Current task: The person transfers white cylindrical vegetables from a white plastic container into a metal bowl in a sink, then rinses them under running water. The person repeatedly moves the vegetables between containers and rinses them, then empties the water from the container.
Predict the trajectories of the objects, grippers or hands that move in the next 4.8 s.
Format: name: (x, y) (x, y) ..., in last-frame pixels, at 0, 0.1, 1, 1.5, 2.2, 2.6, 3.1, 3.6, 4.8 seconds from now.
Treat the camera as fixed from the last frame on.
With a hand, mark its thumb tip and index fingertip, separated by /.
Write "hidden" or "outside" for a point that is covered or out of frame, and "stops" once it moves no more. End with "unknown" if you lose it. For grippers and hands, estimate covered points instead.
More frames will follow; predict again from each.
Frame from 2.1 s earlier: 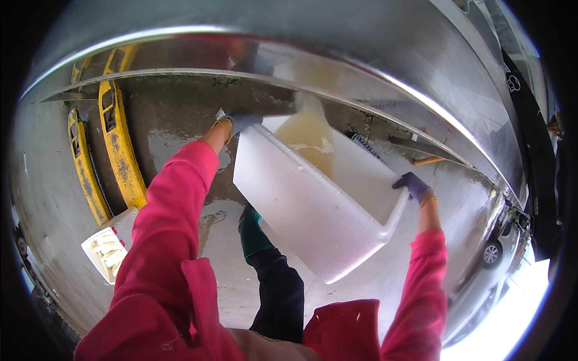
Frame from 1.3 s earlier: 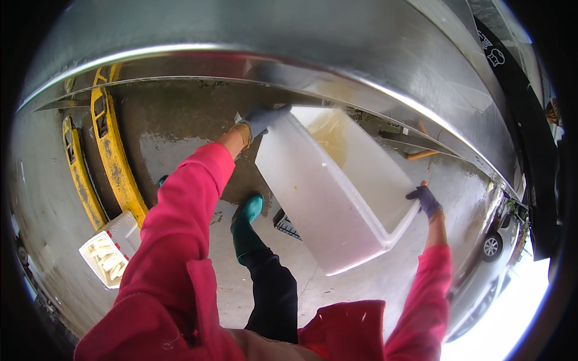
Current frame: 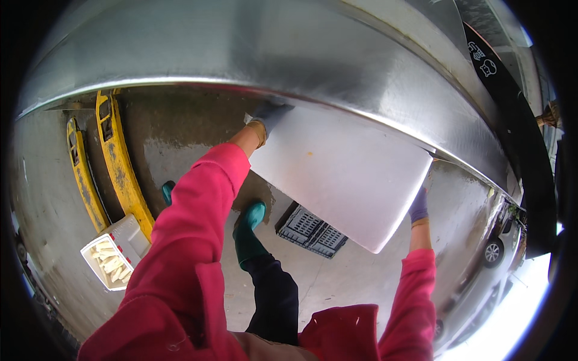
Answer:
white foam box: (343, 167) (348, 167) (356, 267) (352, 275) outside hidden hidden hidden hidden
left hand: (295, 108)/(284, 105) (301, 107)/(288, 101) (337, 202)/(324, 181) (308, 216)/(295, 194) outside/(458, 310) unknown
right hand: (414, 179)/(407, 172) (415, 181)/(409, 175) (426, 288)/(420, 277) (436, 288)/(433, 277) unknown

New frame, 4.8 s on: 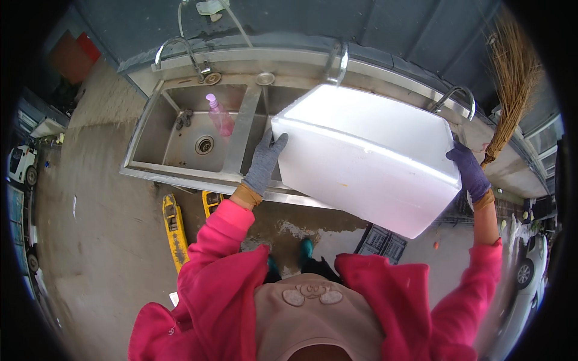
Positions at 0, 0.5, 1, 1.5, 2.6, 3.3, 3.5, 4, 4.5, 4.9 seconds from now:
white foam box: (368, 155) (391, 154) (376, 145) (356, 140) (351, 138) (350, 137) (348, 138) (315, 144) (320, 150) (320, 144)
left hand: (285, 136)/(282, 132) (315, 161)/(305, 144) (300, 163)/(292, 148) (281, 170)/(265, 152) (281, 141)/(280, 134) (279, 141)/(276, 130) (274, 139)/(272, 126) (240, 151)/(237, 133) (232, 152)/(232, 131) (236, 157)/(234, 133)
right hand: (451, 160)/(448, 152) (477, 166)/(474, 152) (463, 161)/(457, 139) (442, 149)/(435, 129) (380, 113)/(376, 92) (391, 109)/(385, 85) (378, 109)/(373, 86) (385, 113)/(376, 99) (382, 132)/(385, 109) (392, 130)/(387, 118)

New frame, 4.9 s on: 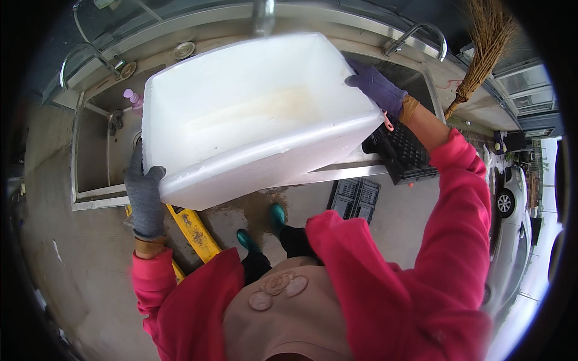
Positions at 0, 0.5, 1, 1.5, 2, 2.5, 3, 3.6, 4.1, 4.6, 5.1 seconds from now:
white foam box: (255, 119) (227, 106) (220, 117) (213, 118) (220, 119) (212, 131) (222, 136) (212, 152) (235, 149) (249, 120) (190, 101)
left hand: (157, 170)/(148, 139) (151, 198)/(122, 161) (148, 205)/(122, 174) (148, 203)/(121, 172) (148, 197)/(120, 167) (118, 160)/(96, 151) (141, 149)/(146, 132) (141, 161)/(148, 144) (148, 154)/(138, 109) (163, 119)/(176, 101) (170, 98)/(172, 85)
right hand: (348, 81)/(339, 66) (325, 70)/(318, 51) (268, 40)/(266, 24) (318, 90)/(312, 55) (286, 53)/(279, 27) (317, 71)/(309, 64) (290, 46)/(295, 37) (276, 136)/(271, 133) (324, 113)/(307, 103) (323, 85)/(310, 68) (323, 89)/(303, 86)

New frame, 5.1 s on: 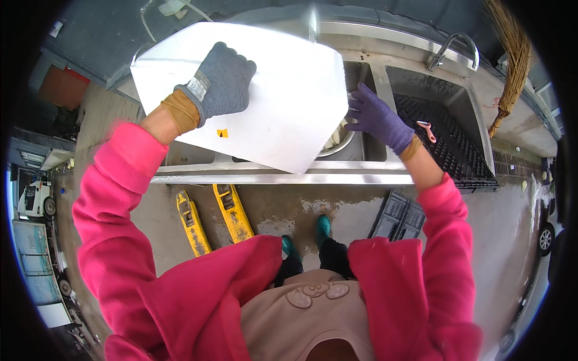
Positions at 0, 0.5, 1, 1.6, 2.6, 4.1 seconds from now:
white foam box: (248, 95) (238, 85) (247, 77) (185, 92) (182, 68) (305, 80)
left hand: (232, 89)/(234, 80) (264, 100)/(264, 94) (211, 79)/(197, 46) (164, 63)/(158, 31) (245, 18)/outside (243, 136)/(239, 115)
right hand: (362, 94)/(347, 93) (326, 124)/(319, 111) (327, 124)/(321, 111) (269, 113)/(260, 122) (241, 128)/(237, 111) (393, 98)/(403, 79)

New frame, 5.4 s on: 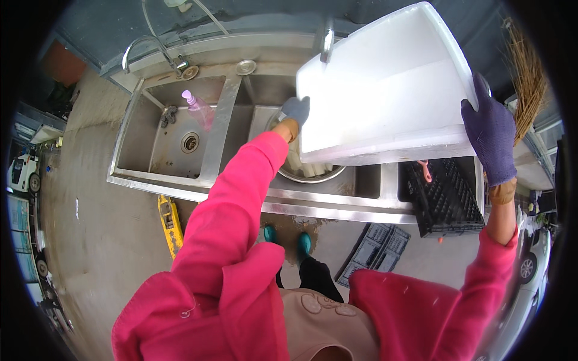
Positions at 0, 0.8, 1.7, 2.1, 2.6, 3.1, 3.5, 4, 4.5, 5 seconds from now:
white foam box: (390, 95) (385, 103) (374, 113) (379, 111) (381, 113) (376, 120) (349, 116) (305, 132) (298, 155) (292, 137)
left hand: (312, 102)/(300, 103) (315, 109)/(307, 110) (323, 173)/(326, 167) (330, 142)/(331, 129) (312, 127)/(313, 112) (303, 148)/(301, 147) (256, 111)/(263, 114) (296, 115)/(276, 97) (271, 83)/(252, 100) (275, 71)/(249, 85)
right hand: (470, 101)/(476, 74) (462, 100)/(465, 71) (453, 102)/(457, 81) (457, 117)/(461, 95) (467, 126)/(473, 109) (462, 116)/(466, 100) (451, 104)/(453, 97) (412, 116)/(413, 107) (405, 151)/(398, 146) (390, 143)/(387, 133)

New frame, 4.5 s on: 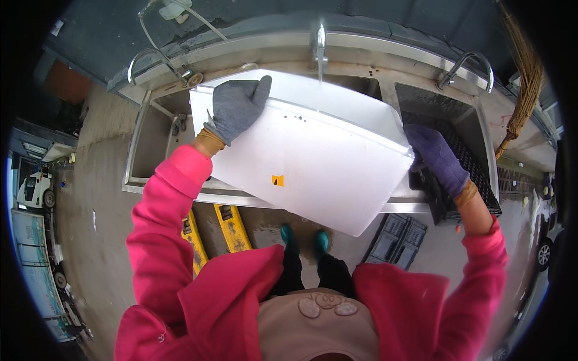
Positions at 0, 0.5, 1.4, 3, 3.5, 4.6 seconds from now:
white foam box: (303, 149) (295, 132) (256, 91) (243, 124) (246, 126) (240, 130)
left hand: (269, 81)/(253, 100) (271, 70)/(248, 86) (275, 72)/(243, 88) (189, 150)/(171, 120) (189, 150)/(171, 121) (168, 135)/(146, 103)
right hand: (409, 136)/(403, 133) (395, 131)/(392, 121) (352, 137)/(346, 127) (315, 96)/(313, 73) (325, 105)/(327, 82) (309, 119)/(305, 119)

